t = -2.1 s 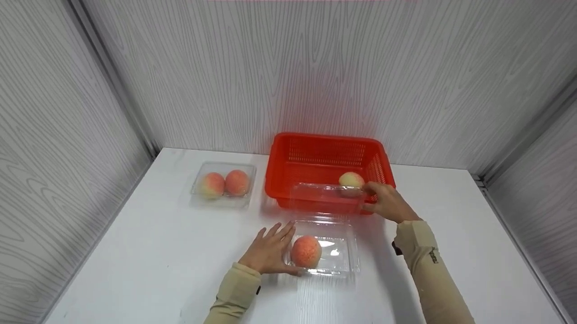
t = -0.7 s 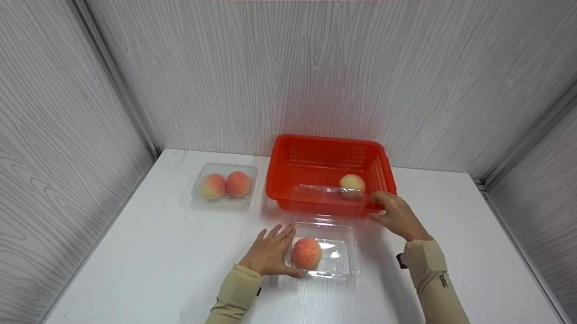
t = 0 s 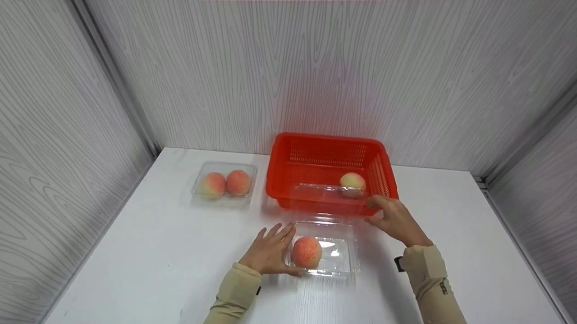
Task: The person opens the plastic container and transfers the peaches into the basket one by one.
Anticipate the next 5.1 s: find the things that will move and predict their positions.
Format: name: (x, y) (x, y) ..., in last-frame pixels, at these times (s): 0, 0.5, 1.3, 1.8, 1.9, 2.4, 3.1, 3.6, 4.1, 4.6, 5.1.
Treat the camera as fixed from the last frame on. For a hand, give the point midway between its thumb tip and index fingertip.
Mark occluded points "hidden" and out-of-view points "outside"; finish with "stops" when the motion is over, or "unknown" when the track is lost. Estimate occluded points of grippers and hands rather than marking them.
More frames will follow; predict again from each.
right hand: (360, 209) (358, 212) (350, 216) (343, 218) (341, 219) (335, 222) (326, 228) (322, 233) (316, 235) (310, 240) (304, 244)

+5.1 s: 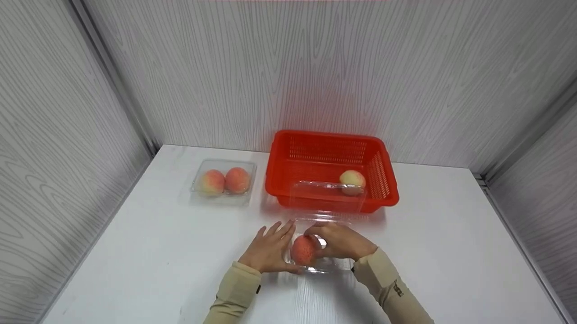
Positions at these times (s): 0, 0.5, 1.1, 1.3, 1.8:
pink-orange peach: (307, 249) (305, 250) (320, 246) stops

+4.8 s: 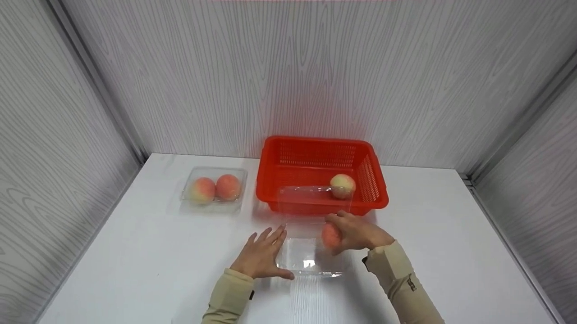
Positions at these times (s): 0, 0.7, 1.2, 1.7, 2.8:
pink-orange peach: (334, 235) (344, 231) (353, 227) (360, 223) (369, 209)
right hand: (324, 233) (332, 227) (342, 224) (349, 222) (359, 210)

